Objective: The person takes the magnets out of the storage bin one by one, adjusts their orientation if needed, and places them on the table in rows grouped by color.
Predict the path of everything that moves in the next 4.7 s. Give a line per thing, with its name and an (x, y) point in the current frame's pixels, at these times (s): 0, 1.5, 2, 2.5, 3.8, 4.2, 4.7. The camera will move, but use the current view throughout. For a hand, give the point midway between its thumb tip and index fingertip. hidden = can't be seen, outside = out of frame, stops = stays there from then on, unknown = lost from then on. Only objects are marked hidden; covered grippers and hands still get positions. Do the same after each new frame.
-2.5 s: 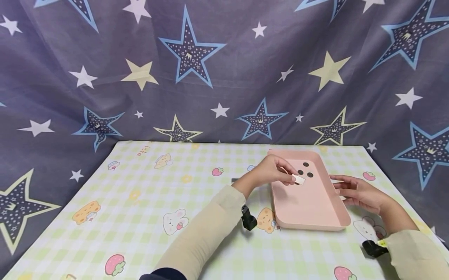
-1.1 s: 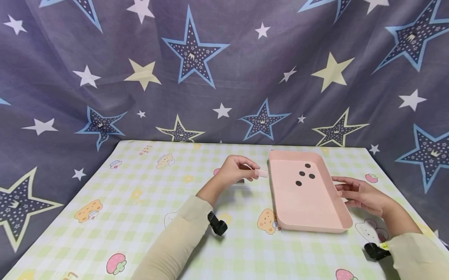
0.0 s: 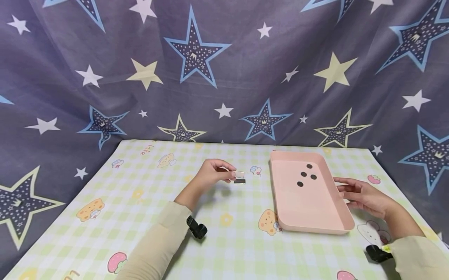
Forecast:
rectangular black magnet: (239, 175) (213, 178) stops
left hand: (229, 172) (206, 174) (204, 178) (202, 180) (213, 174) (220, 173) (228, 175)

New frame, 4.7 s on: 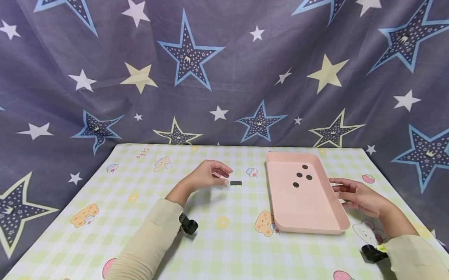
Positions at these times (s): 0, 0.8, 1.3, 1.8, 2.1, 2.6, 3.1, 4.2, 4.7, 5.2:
left hand: (224, 177) (243, 179) (254, 180) (266, 179) (271, 177) (282, 173) (291, 172) (295, 172) (294, 174) (293, 183)

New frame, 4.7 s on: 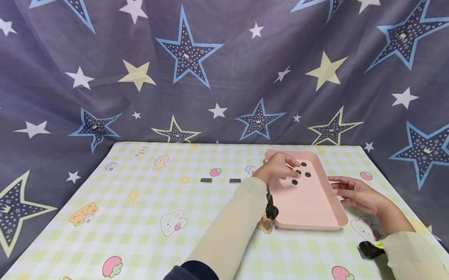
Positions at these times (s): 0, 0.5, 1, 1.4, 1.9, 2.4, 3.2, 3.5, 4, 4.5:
round black magnet: (295, 182) (295, 182) (297, 184) (298, 186) (301, 184) (305, 179) (303, 174) (300, 174) (296, 173) (289, 172)
left hand: (293, 171) (292, 180) (291, 184) (292, 186) (295, 184) (298, 179) (296, 173) (294, 173) (289, 172) (283, 171)

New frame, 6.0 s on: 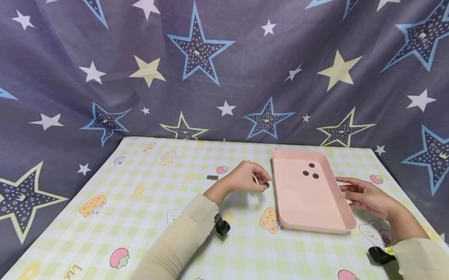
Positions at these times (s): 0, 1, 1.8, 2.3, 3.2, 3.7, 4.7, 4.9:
round black magnet: (267, 184) (252, 194) (251, 196) (251, 196) (251, 196) hidden hidden hidden
left hand: (261, 184) (247, 194) (248, 192) (257, 187) (282, 175) (294, 169) (301, 172) (304, 171)

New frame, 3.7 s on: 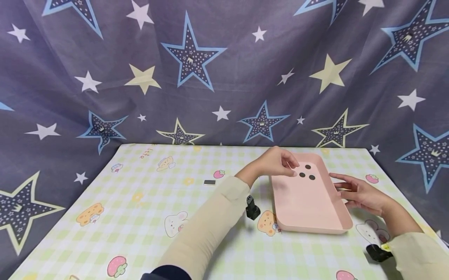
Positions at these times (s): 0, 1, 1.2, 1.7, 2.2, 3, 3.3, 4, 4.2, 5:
left hand: (290, 171) (297, 174) (299, 173) (297, 178) (296, 181) (303, 177) (303, 175) (306, 174) (305, 174) (292, 177)

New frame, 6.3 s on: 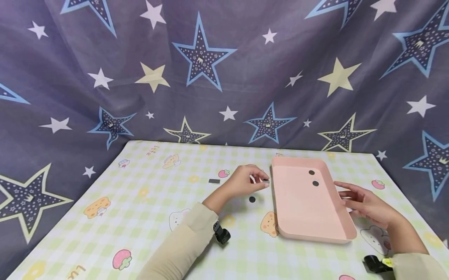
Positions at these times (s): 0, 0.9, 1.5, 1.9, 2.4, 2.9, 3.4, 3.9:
round black magnet: (265, 180) (247, 183) (240, 185) (238, 189) (235, 195) stops
left hand: (262, 182) (244, 185) (237, 187) (234, 190) (230, 197) stops

